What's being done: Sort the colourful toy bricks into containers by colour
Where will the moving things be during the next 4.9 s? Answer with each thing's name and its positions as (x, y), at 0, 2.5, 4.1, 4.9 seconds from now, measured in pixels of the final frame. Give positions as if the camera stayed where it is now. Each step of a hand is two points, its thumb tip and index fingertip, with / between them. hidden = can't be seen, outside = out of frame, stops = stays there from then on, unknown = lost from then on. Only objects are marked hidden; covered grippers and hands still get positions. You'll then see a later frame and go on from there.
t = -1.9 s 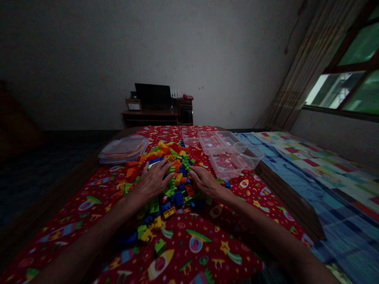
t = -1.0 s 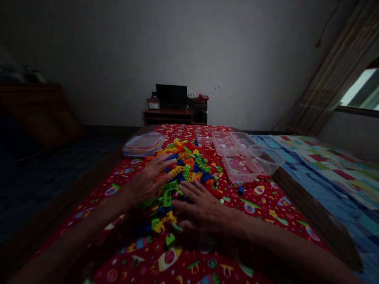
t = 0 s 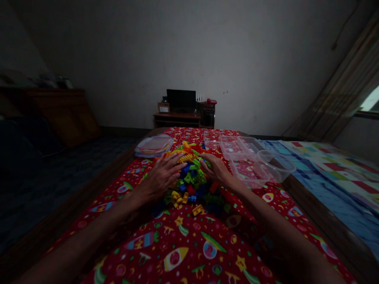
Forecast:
left hand: (178, 174)/(187, 165) (156, 181)/(162, 163) (197, 146)/(195, 147) (168, 160)/(169, 156)
right hand: (199, 166)/(194, 158) (171, 247)/(161, 236) (210, 155)/(207, 152) (215, 155)/(211, 157)

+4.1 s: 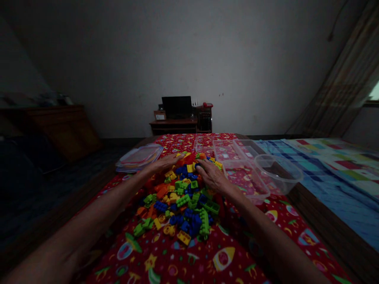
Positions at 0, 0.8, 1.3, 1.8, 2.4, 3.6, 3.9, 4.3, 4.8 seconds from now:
pile of colourful toy bricks: (181, 197) (180, 195) (181, 196) (179, 196) (187, 199) (181, 197) (180, 196) (184, 194) (189, 192)
left hand: (184, 156)/(185, 157) (151, 175)/(156, 170) (164, 152)/(169, 150) (184, 151)/(180, 157) (203, 150)/(204, 153) (147, 182)/(152, 170) unknown
right hand: (198, 167)/(195, 163) (203, 166)/(199, 169) (203, 167)/(201, 172) (201, 169)/(199, 170) (200, 169)/(200, 171) (205, 168)/(202, 171) (205, 168)/(201, 170) (231, 176)/(234, 185) (229, 212)/(221, 207)

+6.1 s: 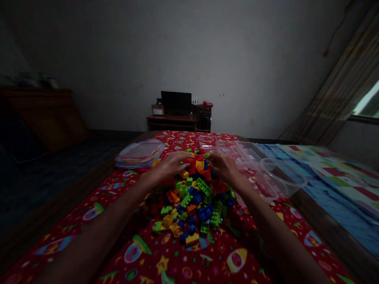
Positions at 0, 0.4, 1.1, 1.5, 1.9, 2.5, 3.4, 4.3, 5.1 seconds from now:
red toy brick: (191, 162) (191, 162) (200, 159) (235, 155) (240, 177) stops
red toy brick: hidden hidden (219, 184) (219, 184) (219, 184) (215, 180) (231, 153) (239, 182) (239, 182)
green toy brick: (204, 187) (204, 187) (204, 187) (204, 187) (204, 187) (204, 187) (204, 187) (203, 188) (210, 161)
left hand: (188, 165)/(194, 159) (191, 162)/(191, 160) (198, 162)/(197, 160) (195, 166)/(195, 165) (193, 174)/(193, 172) (195, 163)/(194, 161) (186, 161)/(184, 160) (189, 166)/(189, 159) (190, 157)/(191, 156)
right hand: (211, 162)/(208, 163) (212, 169)/(208, 167) (204, 165)/(200, 158) (238, 160)/(237, 162) (237, 160)/(237, 162) (213, 174)/(210, 172) (231, 157)/(227, 156) (203, 189)/(204, 185) (211, 169)/(208, 163)

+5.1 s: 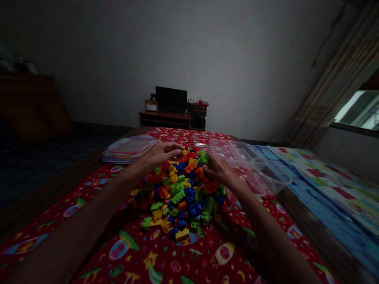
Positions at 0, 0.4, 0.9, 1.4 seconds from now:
green toy brick: (203, 159) (228, 154) (245, 141) (247, 160)
left hand: (184, 153)/(185, 152) (177, 151)/(179, 151) (177, 152)/(180, 154) (178, 159)/(182, 161)
right hand: (204, 166)/(202, 161) (226, 159)/(225, 159) (245, 148)/(244, 148) (239, 142)/(239, 142)

